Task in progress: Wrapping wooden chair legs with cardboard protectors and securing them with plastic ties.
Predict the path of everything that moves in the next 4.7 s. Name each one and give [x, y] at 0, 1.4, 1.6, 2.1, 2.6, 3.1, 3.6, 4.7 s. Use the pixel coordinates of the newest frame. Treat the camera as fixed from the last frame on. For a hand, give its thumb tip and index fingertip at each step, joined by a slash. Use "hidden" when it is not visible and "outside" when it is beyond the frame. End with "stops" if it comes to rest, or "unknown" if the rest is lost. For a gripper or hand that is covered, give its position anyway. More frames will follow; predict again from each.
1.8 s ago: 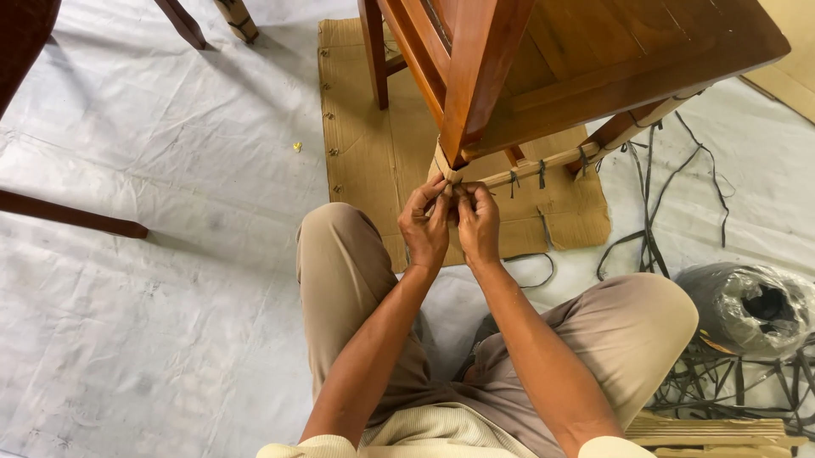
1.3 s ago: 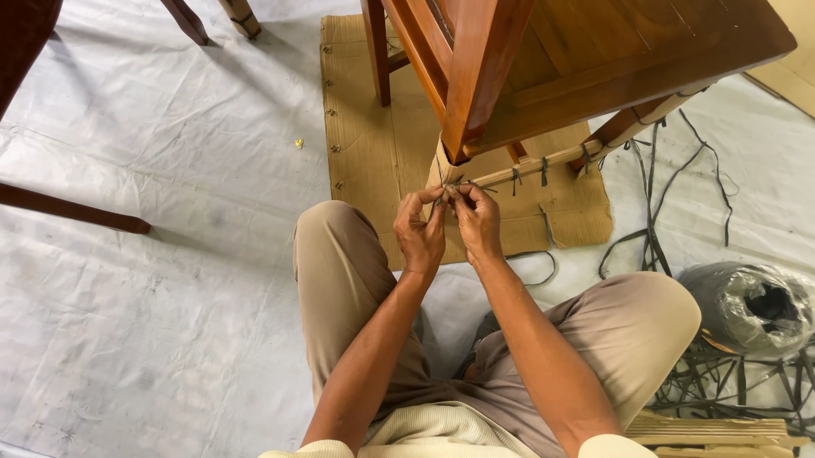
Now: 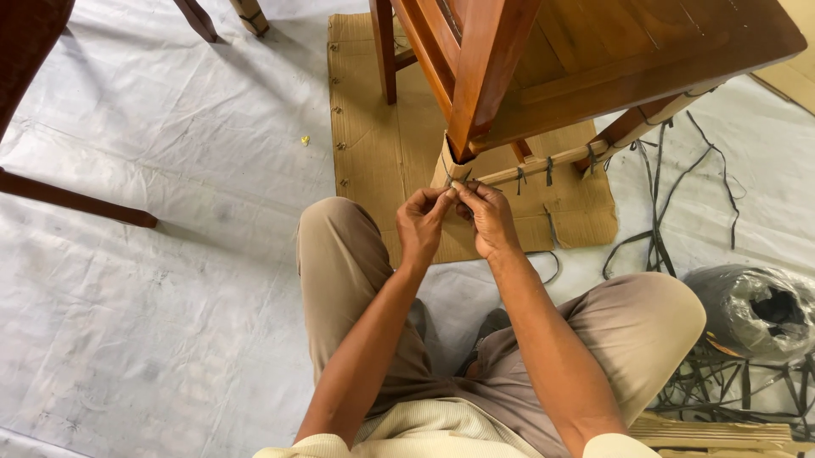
left hand: [449, 193]/[449, 191] [429, 173]/[450, 192] [451, 183]/[455, 188] [452, 187]/[454, 188] [452, 198]/[450, 183] [445, 196]/[441, 189] [432, 185]/[441, 176] [435, 197]/[451, 175]
right hand: [460, 184]/[456, 190] [462, 192]/[464, 188] [461, 193]/[464, 190] [462, 191]/[464, 186] [461, 193]/[460, 186] [463, 197]/[467, 190] [462, 188]/[469, 186] [471, 179]/[477, 181]

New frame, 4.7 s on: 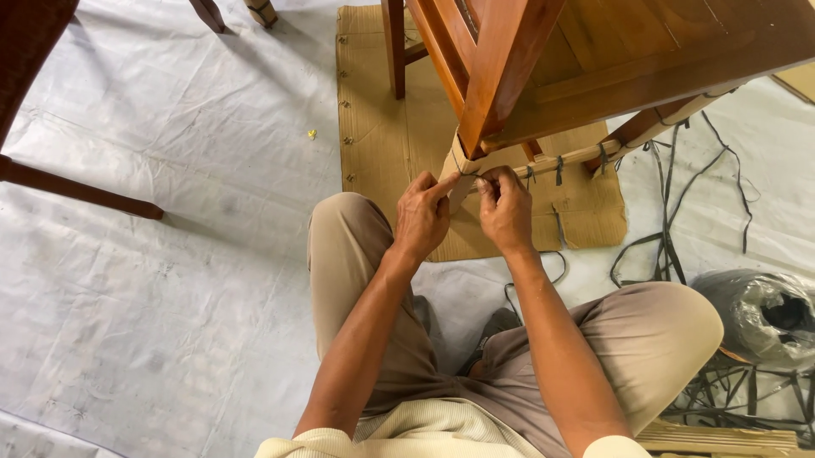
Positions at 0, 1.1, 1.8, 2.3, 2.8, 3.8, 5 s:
left hand: [442, 197]/[459, 174] [438, 186]/[455, 174] [450, 202]/[457, 191] [456, 192]/[453, 187] [453, 181]/[452, 177] [455, 182]/[454, 180] [457, 189]/[455, 179]
right hand: [479, 178]/[485, 181] [478, 188]/[477, 181] [468, 192]/[462, 185] [461, 194]/[461, 182] [464, 189]/[463, 179] [467, 188]/[469, 183] [467, 187]/[468, 185]

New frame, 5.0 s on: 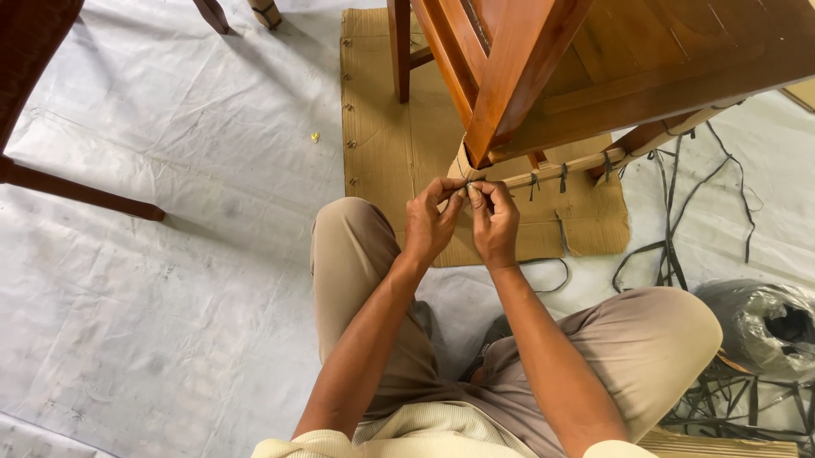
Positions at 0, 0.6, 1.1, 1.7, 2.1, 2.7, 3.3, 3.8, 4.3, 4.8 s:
black plastic tie: [559, 286] [559, 286] [559, 286] [559, 286] [559, 286] [559, 286] [572, 286] [561, 270] [555, 303] [493, 298]
left hand: [462, 191]/[460, 182] [457, 191]/[456, 181] [457, 186]/[455, 179] [457, 182]/[453, 179] [489, 233]/[485, 231] [506, 292]/[501, 282] [514, 309]/[506, 301] [520, 279]/[509, 281] [510, 256]/[510, 262] [459, 238]/[462, 240]
right hand: [472, 190]/[472, 188] [468, 187]/[472, 186] [474, 197]/[478, 194] [470, 210]/[473, 207] [488, 242]/[489, 239] [530, 286]/[540, 279] [524, 296]/[538, 279] [532, 281]/[531, 277] [515, 270]/[509, 274] [478, 258]/[473, 262]

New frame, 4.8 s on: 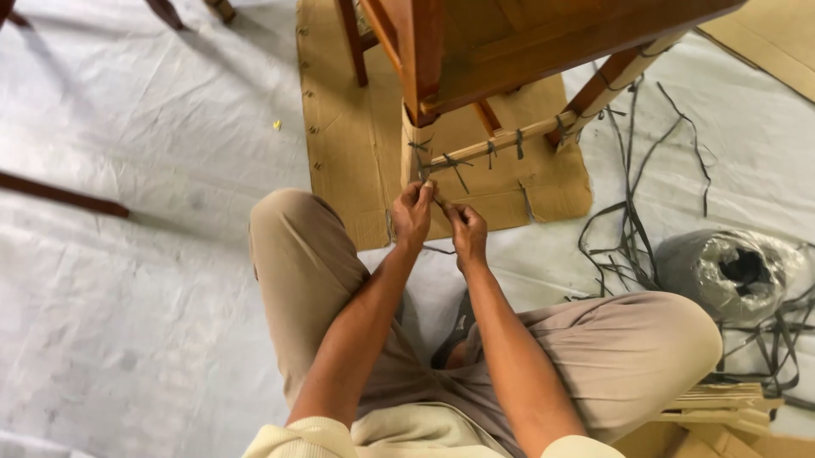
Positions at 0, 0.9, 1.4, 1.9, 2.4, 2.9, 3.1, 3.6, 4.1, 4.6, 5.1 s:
black plastic tie: [441, 202] [387, 176] [400, 138] [402, 138] [402, 134] [385, 122] [387, 127] [387, 132] [395, 137] [398, 150] [396, 157]
left hand: [428, 183]/[432, 187] [354, 145]/[359, 150] [404, 119]/[408, 114] [418, 117]/[424, 126] [419, 115]/[421, 120] [403, 132]/[407, 132] [402, 139]/[405, 140] [404, 155]/[401, 155] [407, 162]/[410, 158] [413, 174]/[411, 171] [416, 180]/[416, 184]
right hand: [449, 203]/[444, 207] [443, 195]/[441, 197] [452, 155]/[452, 154] [434, 151]/[430, 141] [437, 151]/[426, 140] [434, 158]/[427, 146] [436, 159]/[428, 149] [436, 160]/[434, 153] [438, 159]/[436, 152] [426, 173]/[427, 176] [413, 197]/[417, 199]

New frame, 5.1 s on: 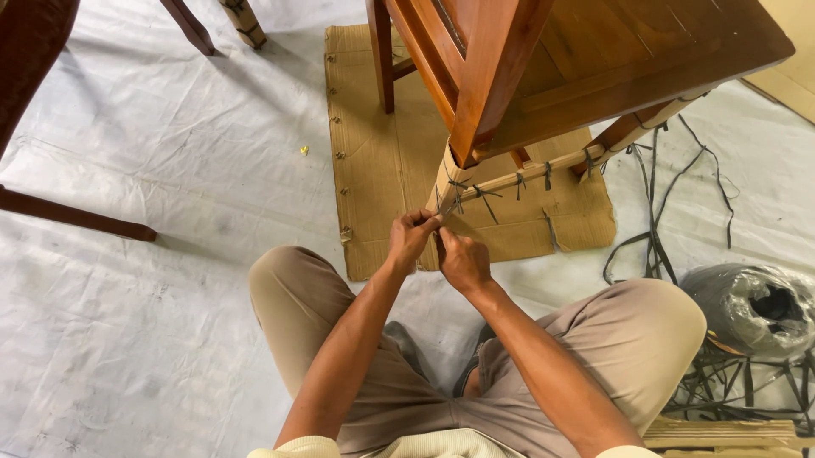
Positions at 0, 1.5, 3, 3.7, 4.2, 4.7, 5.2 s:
left hand: [438, 217]/[438, 220] [440, 226]/[441, 222] [407, 191]/[422, 197] [436, 206]/[439, 209] [434, 211]/[440, 205] [432, 214]/[427, 228] [413, 185]/[424, 199]
right hand: [437, 235]/[441, 237] [448, 210]/[449, 205] [441, 212]/[445, 214] [447, 207]/[454, 206] [442, 215]/[444, 212] [442, 211]/[445, 213] [440, 207]/[442, 205]

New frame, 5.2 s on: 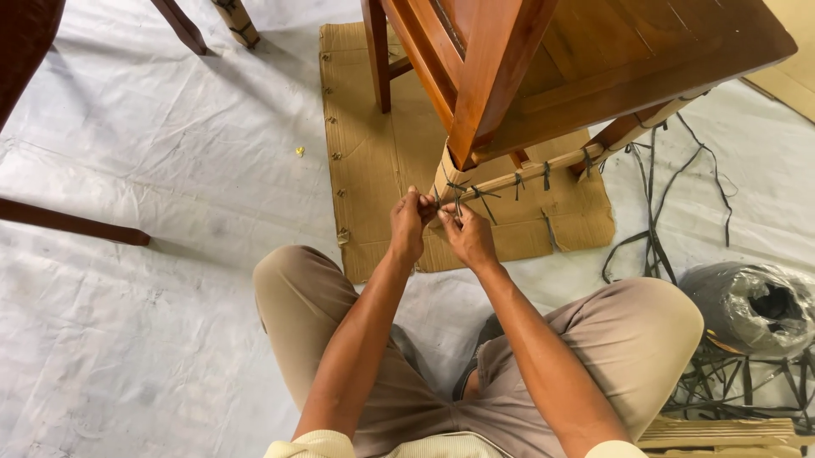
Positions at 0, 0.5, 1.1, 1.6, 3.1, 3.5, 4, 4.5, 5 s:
left hand: [412, 188]/[423, 202] [405, 178]/[417, 188] [397, 172]/[408, 184] [403, 181]/[417, 198] [426, 195]/[425, 204] [432, 204]/[432, 208] [433, 200]/[433, 208] [434, 202]/[434, 210] [430, 205]/[423, 209]
right hand: [440, 211]/[442, 210] [448, 212]/[446, 204] [452, 216]/[447, 206] [457, 214]/[457, 206] [441, 213]/[441, 207] stops

